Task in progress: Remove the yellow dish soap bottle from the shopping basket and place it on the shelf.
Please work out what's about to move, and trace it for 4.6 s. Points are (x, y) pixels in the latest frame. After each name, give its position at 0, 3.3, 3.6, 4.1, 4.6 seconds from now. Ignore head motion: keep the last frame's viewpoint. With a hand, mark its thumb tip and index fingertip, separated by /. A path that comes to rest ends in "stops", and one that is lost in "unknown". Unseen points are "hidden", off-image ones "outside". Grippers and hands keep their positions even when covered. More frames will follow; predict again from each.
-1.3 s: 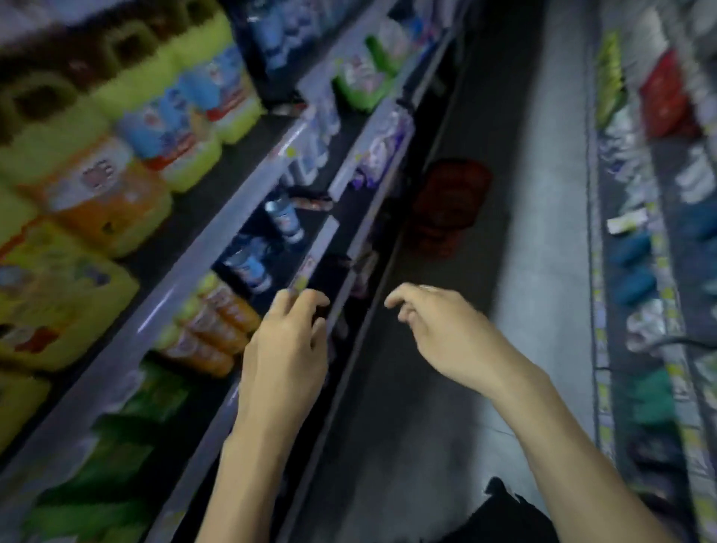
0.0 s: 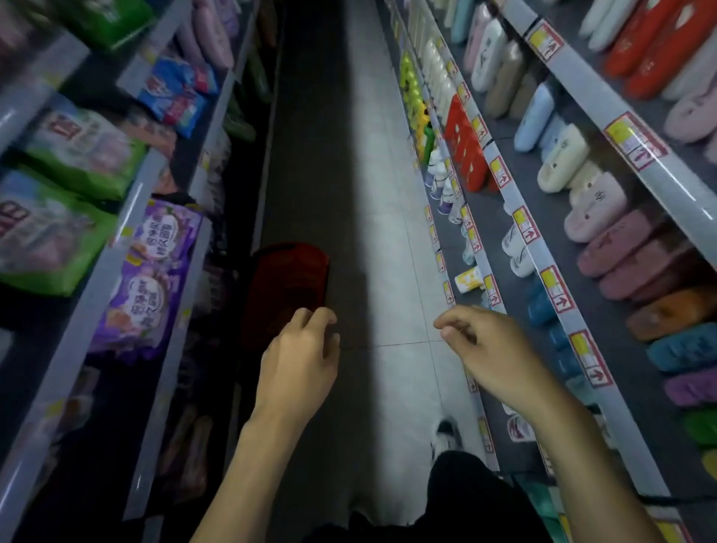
yellow dish soap pump bottle: hidden (243, 276) (191, 212) (160, 94) (264, 67)
left hand: (336, 333)/(335, 316) (235, 280)/(235, 296) (178, 194)/(164, 237) (195, 64)/(183, 127) (337, 88)/(310, 113)
right hand: (446, 331)/(433, 330) (250, 255)/(248, 274) (216, 196)/(205, 225) (196, 76)/(170, 136) (290, 54)/(263, 111)

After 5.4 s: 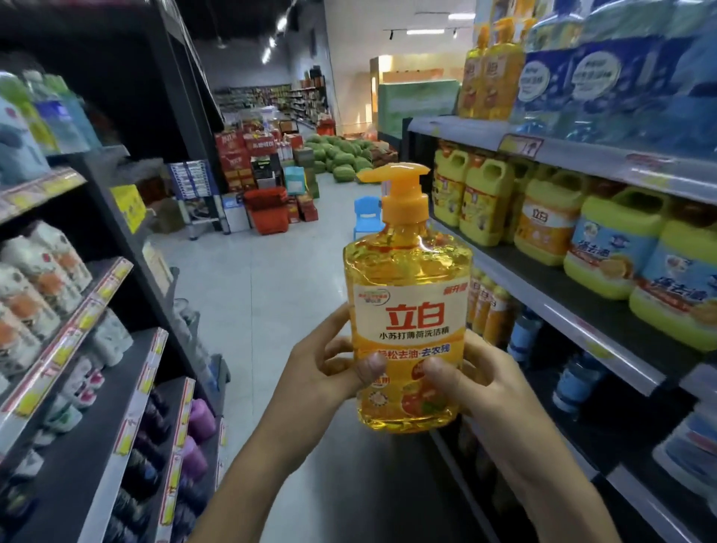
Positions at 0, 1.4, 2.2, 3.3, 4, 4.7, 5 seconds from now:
yellow dish soap pump bottle: (408, 322) (410, 103) (464, 72) (516, 76) (516, 75) (505, 70) (488, 71)
left hand: (391, 355)/(374, 302) (401, 117)/(413, 105) (459, 81)/(476, 68) (481, 98)/(484, 97) (479, 99)/(478, 101) (455, 109)/(464, 98) (453, 106)/(461, 98)
right hand: (423, 368)/(411, 332) (410, 120)/(421, 119) (464, 84)/(476, 84) (517, 103)/(529, 98) (507, 109)/(529, 100) (485, 106)/(496, 105) (474, 107)/(486, 108)

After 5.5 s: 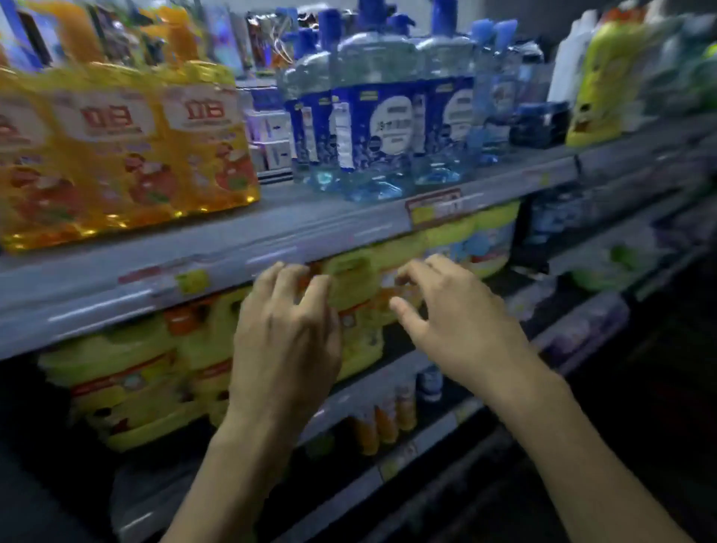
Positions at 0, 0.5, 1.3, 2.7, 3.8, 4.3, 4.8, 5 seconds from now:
yellow dish soap pump bottle: hidden hidden hidden hidden (657, 426) (665, 413) (673, 399) (693, 355)
left hand: (324, 309)/(322, 288) outside outside outside unknown
right hand: (386, 292)/(393, 277) outside outside outside (666, 402)/(656, 408) unknown

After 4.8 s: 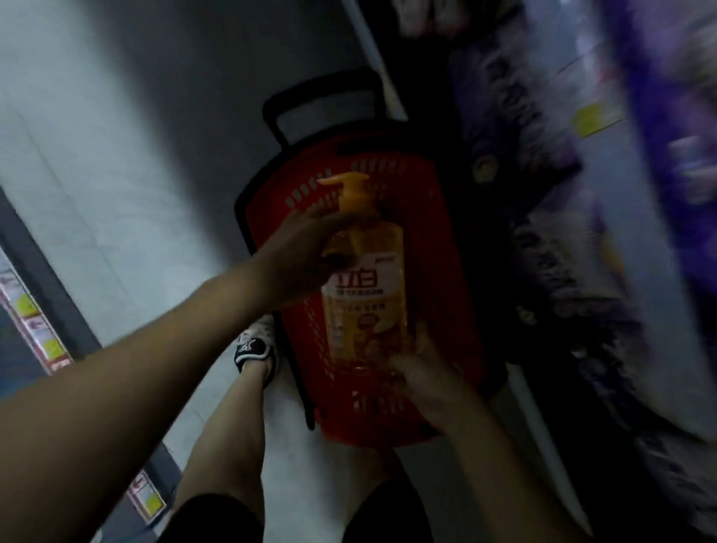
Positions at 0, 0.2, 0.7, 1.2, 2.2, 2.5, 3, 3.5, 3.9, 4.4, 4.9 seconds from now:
yellow dish soap pump bottle: (364, 286) (441, 318) hidden hidden hidden hidden hidden hidden hidden hidden hidden
left hand: (354, 254)/(380, 213) (416, 224)/outside unknown
right hand: (359, 350)/(382, 307) (398, 463)/(422, 352) unknown

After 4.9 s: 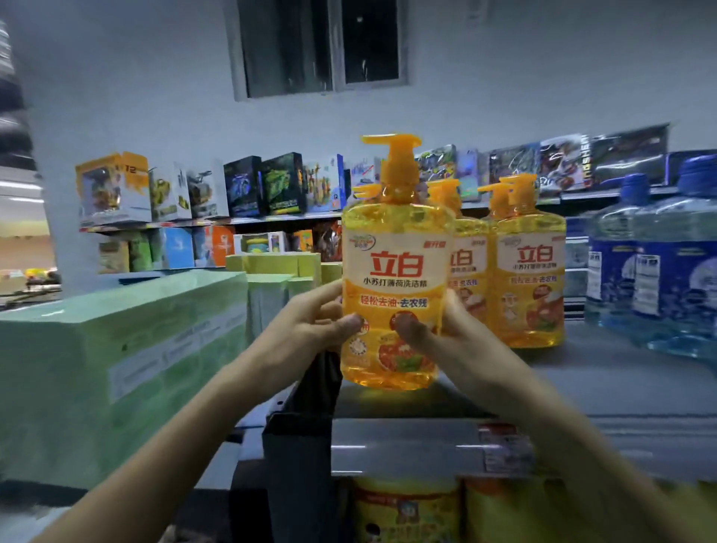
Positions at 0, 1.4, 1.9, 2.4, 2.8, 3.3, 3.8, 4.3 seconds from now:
yellow dish soap pump bottle: (394, 286) (375, 285) (369, 289) (647, 481) hidden hidden hidden hidden
left hand: (361, 315)/(375, 291) (370, 365)/(364, 298) (365, 360)/(355, 305) unknown
right hand: (391, 312)/(399, 282) (404, 364)/(412, 288) (421, 349)/(431, 307) unknown

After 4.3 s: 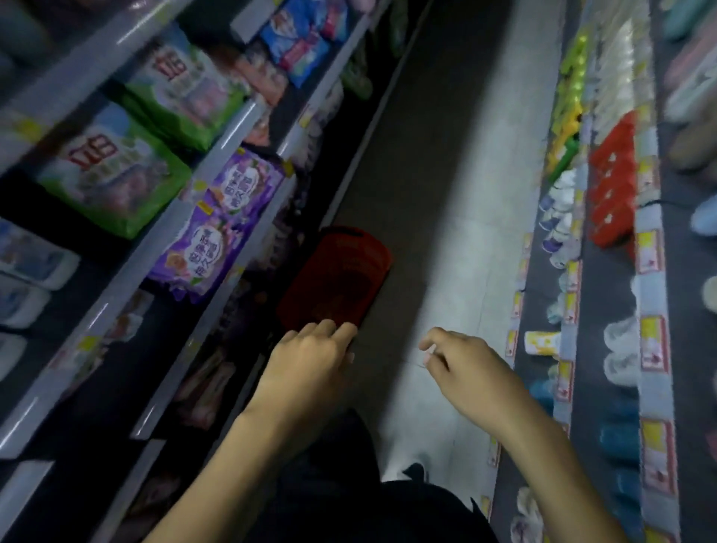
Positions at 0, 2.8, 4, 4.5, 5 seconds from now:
yellow dish soap pump bottle: hidden (320, 272) (11, 75) hidden hidden
left hand: (352, 350)/(353, 329) (307, 273)/(295, 287) (92, 11)/outside unknown
right hand: (427, 351)/(421, 350) (344, 264)/(341, 266) (171, 93)/(60, 123) unknown

